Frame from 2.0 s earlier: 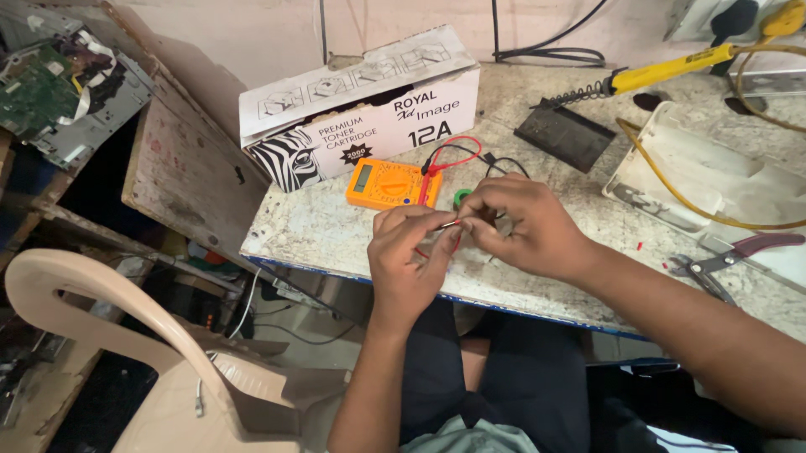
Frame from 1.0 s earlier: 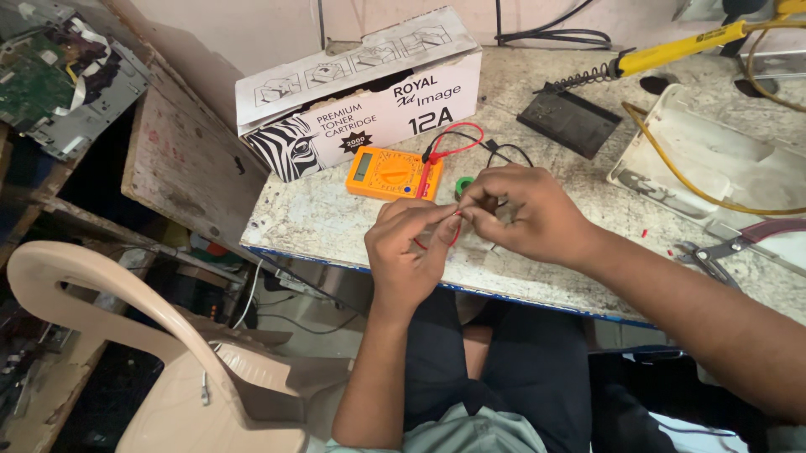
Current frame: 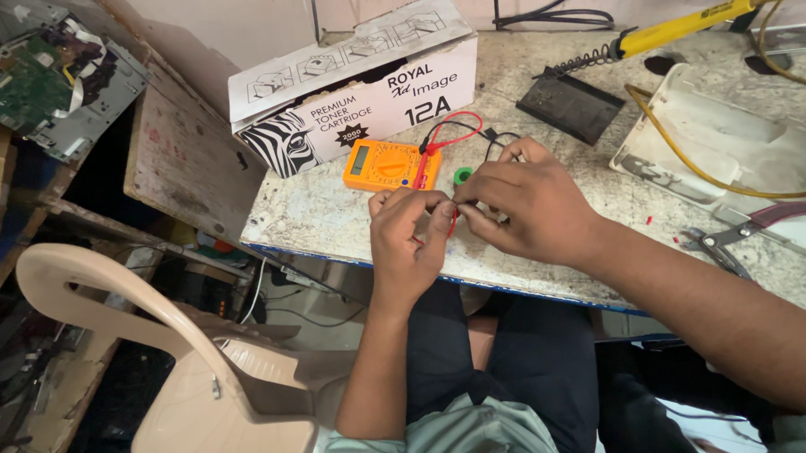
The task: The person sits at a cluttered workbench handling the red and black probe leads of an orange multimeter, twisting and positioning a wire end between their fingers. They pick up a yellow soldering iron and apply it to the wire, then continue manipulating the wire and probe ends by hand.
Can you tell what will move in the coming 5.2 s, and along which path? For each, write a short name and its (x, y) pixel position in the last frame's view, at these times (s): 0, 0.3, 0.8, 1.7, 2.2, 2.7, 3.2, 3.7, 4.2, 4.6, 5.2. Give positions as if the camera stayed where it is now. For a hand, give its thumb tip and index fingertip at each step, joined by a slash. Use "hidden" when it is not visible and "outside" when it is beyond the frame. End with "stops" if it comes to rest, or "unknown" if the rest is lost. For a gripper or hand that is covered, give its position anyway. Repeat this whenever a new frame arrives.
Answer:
right hand: (465, 216)/(465, 201) (467, 214)/(465, 202) (468, 211)/(468, 203) (472, 223)/(466, 209) (479, 219)/(479, 210) (474, 221)/(474, 212) (471, 219)/(475, 210) (470, 214)/(472, 204) (468, 209)/(467, 199) (468, 214)/(470, 205) (474, 206)/(477, 200)

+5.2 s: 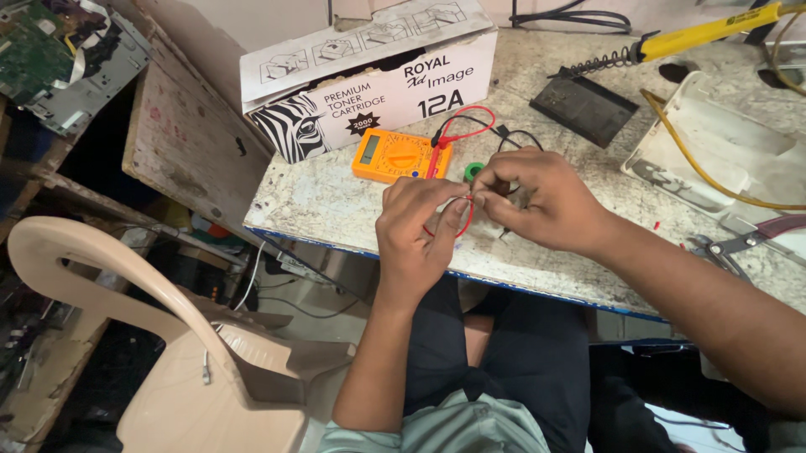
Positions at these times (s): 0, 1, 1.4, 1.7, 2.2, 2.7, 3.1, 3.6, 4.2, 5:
left hand: (465, 199)/(461, 187) (460, 203)/(457, 195) (462, 201)/(454, 196) (463, 201)/(455, 197) (463, 203)/(455, 198) (461, 203)/(454, 198) (462, 203)/(456, 201) (460, 201)/(454, 202) (457, 203)/(454, 209) (465, 205)/(462, 213)
right hand: (481, 203)/(485, 196) (477, 209)/(478, 200) (477, 216)/(475, 204) (479, 216)/(478, 204) (475, 219)/(477, 206) (476, 216)/(477, 208) (481, 216)/(479, 206) (478, 216)/(474, 202) (477, 209)/(477, 203) (483, 218)/(478, 207)

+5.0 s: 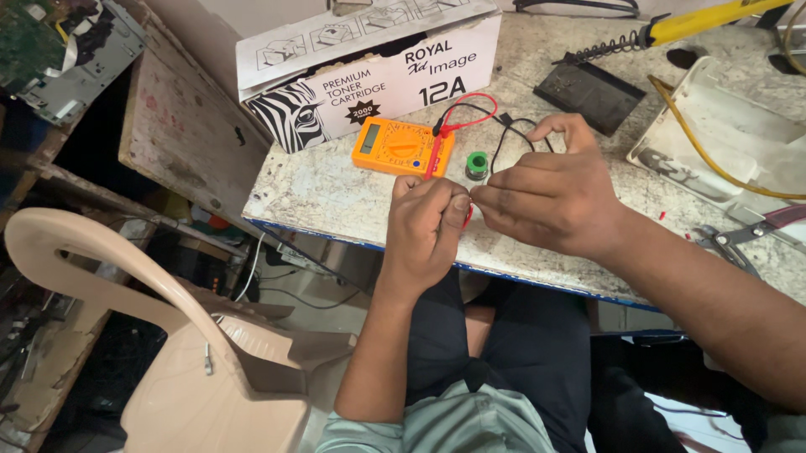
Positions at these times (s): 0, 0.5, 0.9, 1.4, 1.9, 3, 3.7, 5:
red multimeter probe lead: (469, 215) (470, 215) (470, 215) (473, 213) (475, 214) (477, 206) (467, 198) (464, 199)
left hand: (467, 196)/(464, 204) (469, 197)/(464, 208) (470, 197)/(465, 206) (466, 199)/(461, 201) (465, 199)/(461, 201) (479, 219)/(469, 211) (462, 203)/(455, 199) (472, 202)/(468, 193)

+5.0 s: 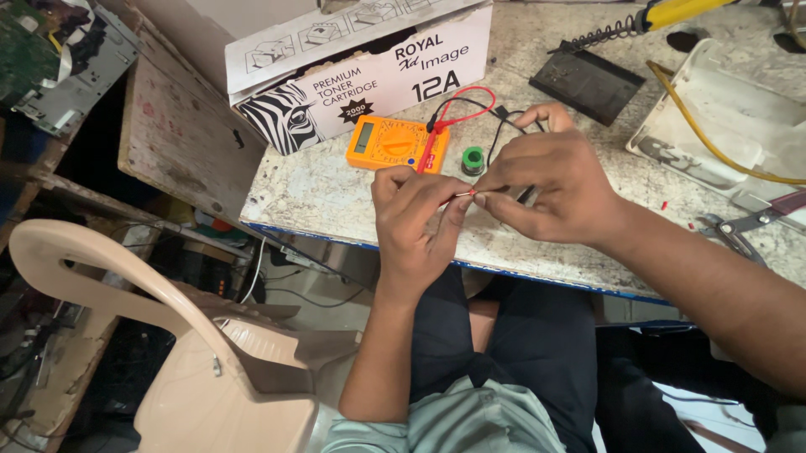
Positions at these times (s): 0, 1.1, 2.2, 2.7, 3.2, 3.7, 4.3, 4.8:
red multimeter probe lead: (461, 195) (444, 198) (457, 199) (455, 198) (449, 204) (453, 206) (454, 193) (459, 194)
left hand: (470, 198)/(464, 189) (466, 195)/(459, 186) (464, 201)/(455, 194) (461, 202)/(453, 193) (459, 212)/(449, 192) (454, 214)/(446, 195) (447, 193)/(436, 193) (448, 199)/(436, 199)
right hand: (485, 203)/(487, 200) (483, 197)/(483, 192) (475, 212)/(471, 195) (472, 212)/(466, 193) (468, 211)/(462, 200) (465, 223)/(451, 217) (470, 210)/(459, 203) (467, 211)/(467, 204)

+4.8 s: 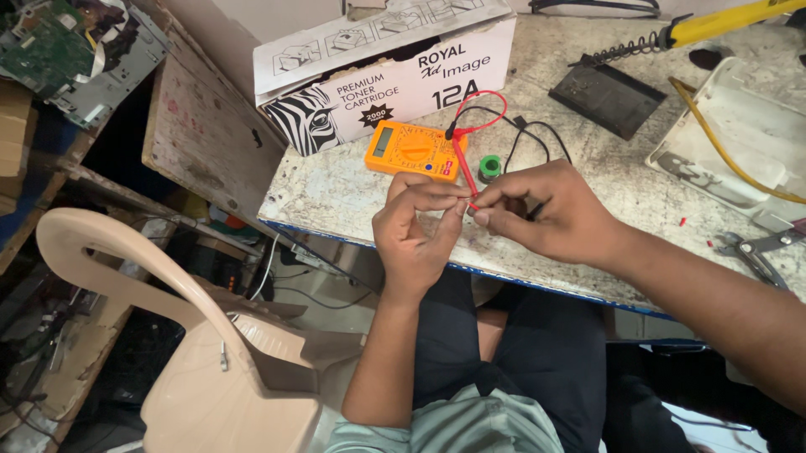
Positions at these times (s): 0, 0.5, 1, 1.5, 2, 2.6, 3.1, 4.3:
red multimeter probe lead: (474, 201) (475, 202) (473, 206) (477, 206) (493, 188) (499, 188) (500, 189) (484, 200)
left hand: (463, 207)/(452, 206) (459, 202)/(441, 202) (460, 201)/(436, 201) (451, 193)/(437, 196) (463, 192)/(466, 165) (467, 200)/(466, 187) (477, 205)/(476, 170) (461, 205)/(458, 196)
right hand: (481, 218)/(481, 212) (481, 223)/(485, 218) (478, 234)/(479, 225) (489, 225)/(493, 219) (494, 201)/(491, 195) (497, 201)/(496, 192) (501, 199)/(498, 192) (489, 222)/(481, 212)

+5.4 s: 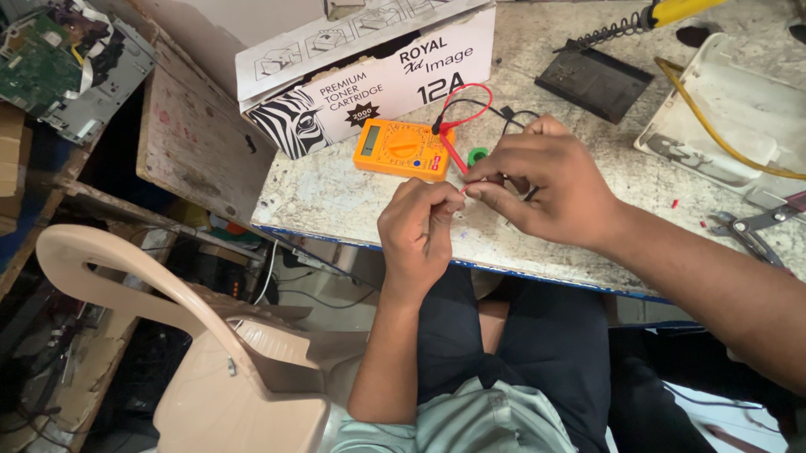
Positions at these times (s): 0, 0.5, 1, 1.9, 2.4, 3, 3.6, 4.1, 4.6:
left hand: (455, 194)/(454, 197) (440, 193)/(447, 182) (451, 190)/(455, 186) (466, 192)/(457, 183) (454, 190)/(456, 180) (446, 189)/(448, 179) (457, 193)/(455, 188) (454, 191)/(451, 184) (463, 196)/(459, 191)

